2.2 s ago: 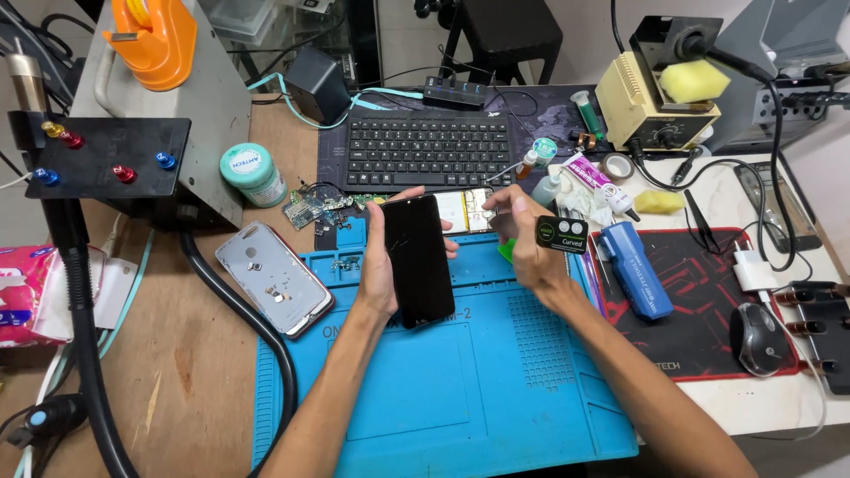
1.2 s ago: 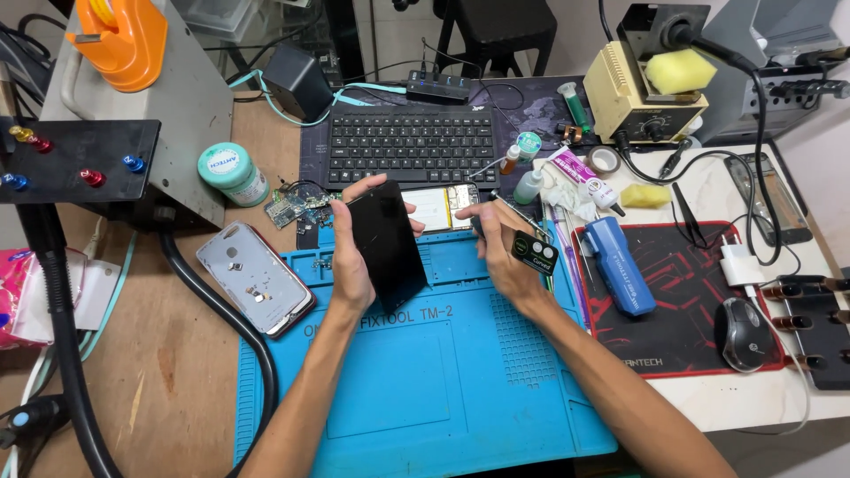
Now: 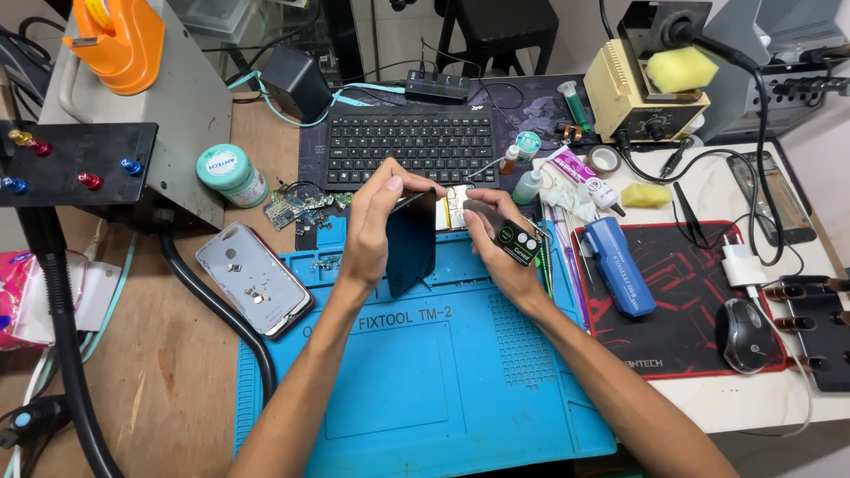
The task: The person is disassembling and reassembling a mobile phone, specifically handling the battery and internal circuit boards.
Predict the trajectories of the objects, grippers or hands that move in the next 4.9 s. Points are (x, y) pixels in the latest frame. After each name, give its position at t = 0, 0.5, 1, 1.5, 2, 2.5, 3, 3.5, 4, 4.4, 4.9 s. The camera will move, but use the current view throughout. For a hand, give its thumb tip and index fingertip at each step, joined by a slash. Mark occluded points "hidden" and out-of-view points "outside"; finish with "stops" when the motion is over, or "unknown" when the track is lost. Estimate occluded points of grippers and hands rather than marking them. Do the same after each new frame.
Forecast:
black smartphone: (412, 243) (418, 242) (413, 248) (411, 249) (392, 251) (396, 255) (402, 255) (410, 255) (413, 252) (408, 251) (401, 252)
thin metal pry tool with black label: (505, 232) (502, 227) (503, 225) (503, 227) (485, 232) (481, 233) (480, 240) (484, 238) (492, 232) (489, 230) (475, 235)
left hand: (393, 177)/(433, 191) (404, 166)/(445, 195) (412, 203)/(431, 205) (405, 203)/(423, 206) (366, 206)/(386, 205) (377, 211)/(394, 209) (381, 211)/(398, 209) (399, 213)/(420, 210) (405, 208)/(428, 208) (397, 209)/(423, 205) (387, 208)/(410, 206)
right hand: (466, 213)/(463, 194) (468, 212)/(478, 182) (467, 209)/(466, 191) (464, 212)/(466, 186) (438, 217)/(451, 172) (428, 217)/(432, 191) (432, 217)/(432, 210) (430, 209)/(435, 205) (438, 203)/(439, 200) (431, 205)/(434, 203) (419, 207)/(422, 204)

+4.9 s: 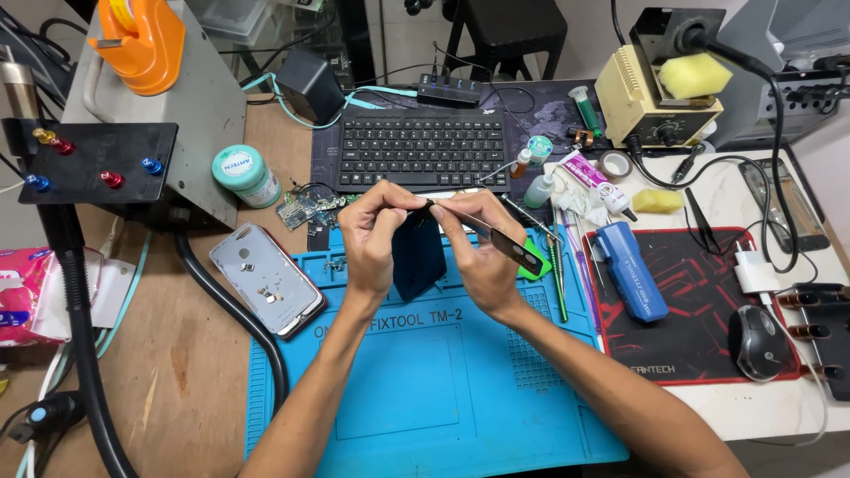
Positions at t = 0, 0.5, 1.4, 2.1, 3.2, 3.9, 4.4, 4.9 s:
left hand: (403, 207)/(426, 206) (393, 207)/(419, 204) (395, 209)/(421, 210) (417, 215)/(445, 217) (403, 217)/(430, 214) (408, 215)/(434, 213) (409, 209)/(434, 209) (393, 209)/(416, 206)
right hand: (435, 207)/(438, 204) (429, 210)/(436, 210) (434, 230)/(439, 231) (460, 234)/(456, 233) (443, 216)/(448, 208) (450, 214)/(453, 206) (451, 208)/(451, 202) (435, 207)/(433, 205)

